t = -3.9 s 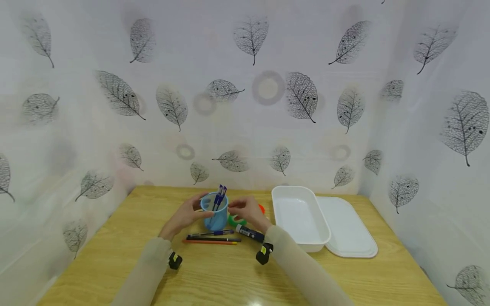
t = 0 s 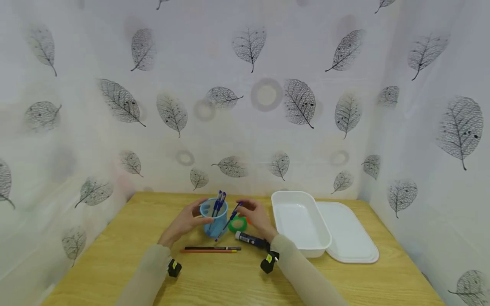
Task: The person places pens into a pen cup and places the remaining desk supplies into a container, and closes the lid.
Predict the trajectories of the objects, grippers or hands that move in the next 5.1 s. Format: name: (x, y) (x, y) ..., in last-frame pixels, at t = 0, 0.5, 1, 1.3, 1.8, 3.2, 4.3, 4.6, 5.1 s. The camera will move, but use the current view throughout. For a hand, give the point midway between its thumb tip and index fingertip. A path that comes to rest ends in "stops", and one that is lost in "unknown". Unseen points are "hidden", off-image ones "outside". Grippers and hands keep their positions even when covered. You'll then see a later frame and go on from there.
blue pen: (228, 223) (236, 212) (242, 203) (238, 197) (233, 197) (223, 206) (220, 209) stops
right hand: (235, 206) (244, 195) (253, 185) (252, 183) (244, 182) (228, 192) (224, 198) stops

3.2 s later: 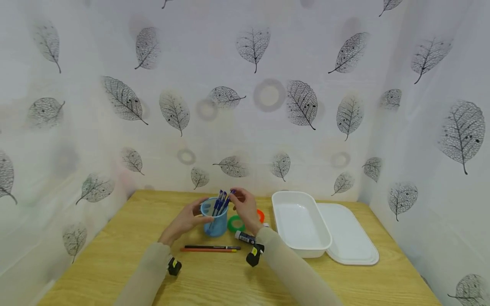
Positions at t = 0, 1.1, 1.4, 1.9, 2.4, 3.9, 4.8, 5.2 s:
right hand: (229, 192) (225, 197) (224, 197) (224, 198) (224, 199) (226, 221) (231, 246) (232, 251)

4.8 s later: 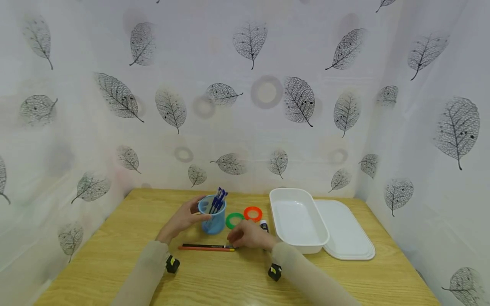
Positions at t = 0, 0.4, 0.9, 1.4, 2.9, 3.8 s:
black pencil: (211, 246) (210, 247) (210, 248) (210, 244) (219, 230) (233, 212)
right hand: (229, 244) (230, 249) (231, 248) (230, 240) (236, 212) (252, 193)

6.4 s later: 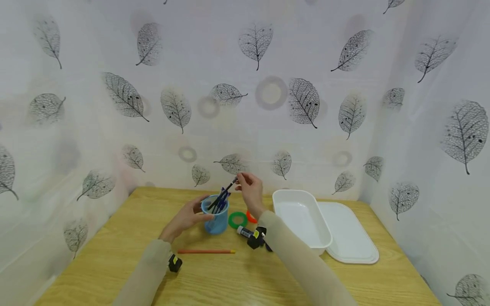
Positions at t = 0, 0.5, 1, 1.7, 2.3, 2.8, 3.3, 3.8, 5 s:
right hand: (236, 174) (228, 173) (221, 177) (228, 182) (234, 193) (234, 202) (234, 211) (230, 226) (227, 254)

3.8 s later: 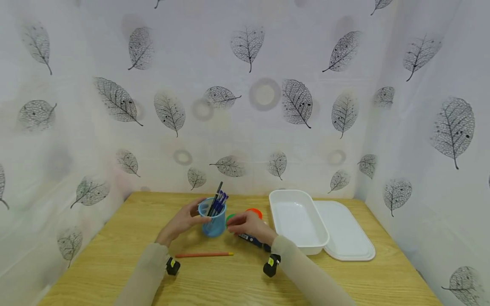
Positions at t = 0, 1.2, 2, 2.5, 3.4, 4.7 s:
orange pencil: (204, 255) (205, 255) (204, 256) (204, 256) (214, 240) (236, 211)
right hand: (227, 228) (225, 256) (224, 256) (225, 252) (227, 224) (250, 193)

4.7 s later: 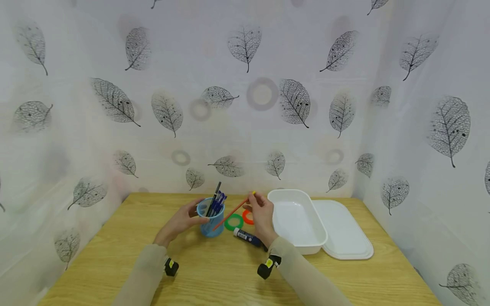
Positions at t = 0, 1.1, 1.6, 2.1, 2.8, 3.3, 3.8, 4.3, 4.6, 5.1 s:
orange pencil: (234, 211) (233, 197) (224, 205) (220, 209) stops
left hand: (206, 209) (207, 209) (207, 209) (207, 208) (207, 209) (207, 208) (207, 202) (203, 197) (210, 199) (231, 212)
right hand: (248, 193) (243, 180) (231, 187) (227, 192) (226, 195) (238, 201) (253, 201) (278, 197) (297, 195) (315, 203)

